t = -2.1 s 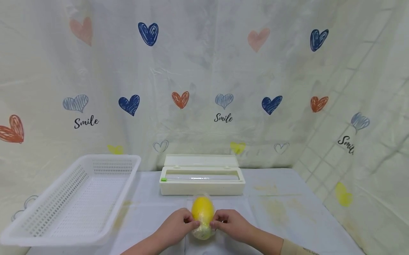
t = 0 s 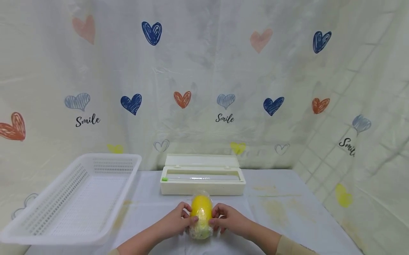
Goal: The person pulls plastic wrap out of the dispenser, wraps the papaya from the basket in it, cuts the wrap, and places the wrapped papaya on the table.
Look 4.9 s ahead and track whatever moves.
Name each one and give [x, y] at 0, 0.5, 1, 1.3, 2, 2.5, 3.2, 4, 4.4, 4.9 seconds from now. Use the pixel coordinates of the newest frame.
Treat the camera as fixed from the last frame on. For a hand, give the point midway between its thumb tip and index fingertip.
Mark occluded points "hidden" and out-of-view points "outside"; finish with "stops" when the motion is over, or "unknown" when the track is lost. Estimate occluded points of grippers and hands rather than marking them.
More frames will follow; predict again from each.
left hand: [200, 216] [200, 214] [200, 216] [198, 219] [199, 218] [197, 218] [197, 223] [189, 213] stops
right hand: [215, 220] [214, 220] [214, 221] [217, 217] [214, 211] [215, 212] [217, 216] [215, 207] [210, 209] [210, 210]

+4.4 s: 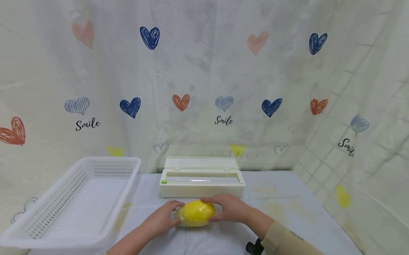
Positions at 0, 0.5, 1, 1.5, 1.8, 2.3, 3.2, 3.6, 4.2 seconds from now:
yellow papaya in plastic wrap: [196, 213] [196, 213] [201, 217] [202, 219] [202, 220] [203, 218] [203, 218] stops
left hand: [189, 215] [189, 212] [193, 214] [188, 212] [193, 220] [200, 214] [202, 211] [201, 209] [203, 237]
right hand: [209, 211] [209, 212] [213, 218] [213, 217] [213, 214] [215, 213] [214, 213] [215, 212] [222, 220]

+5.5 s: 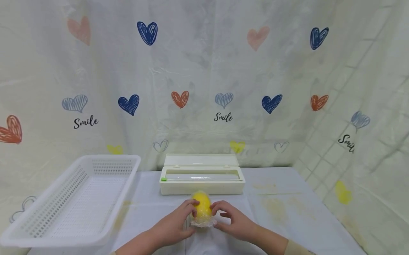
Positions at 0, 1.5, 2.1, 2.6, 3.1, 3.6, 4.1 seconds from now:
left hand: [201, 225] [201, 225] [201, 221] [201, 216] [199, 210] [200, 210] [201, 207]
right hand: [217, 221] [210, 220] [210, 217] [212, 213] [212, 211] stops

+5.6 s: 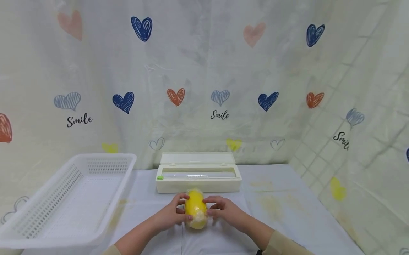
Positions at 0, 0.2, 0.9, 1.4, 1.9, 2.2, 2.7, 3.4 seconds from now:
left hand: [197, 208] [196, 208] [195, 210] [188, 202] [189, 209] [190, 210] [188, 212] [193, 206]

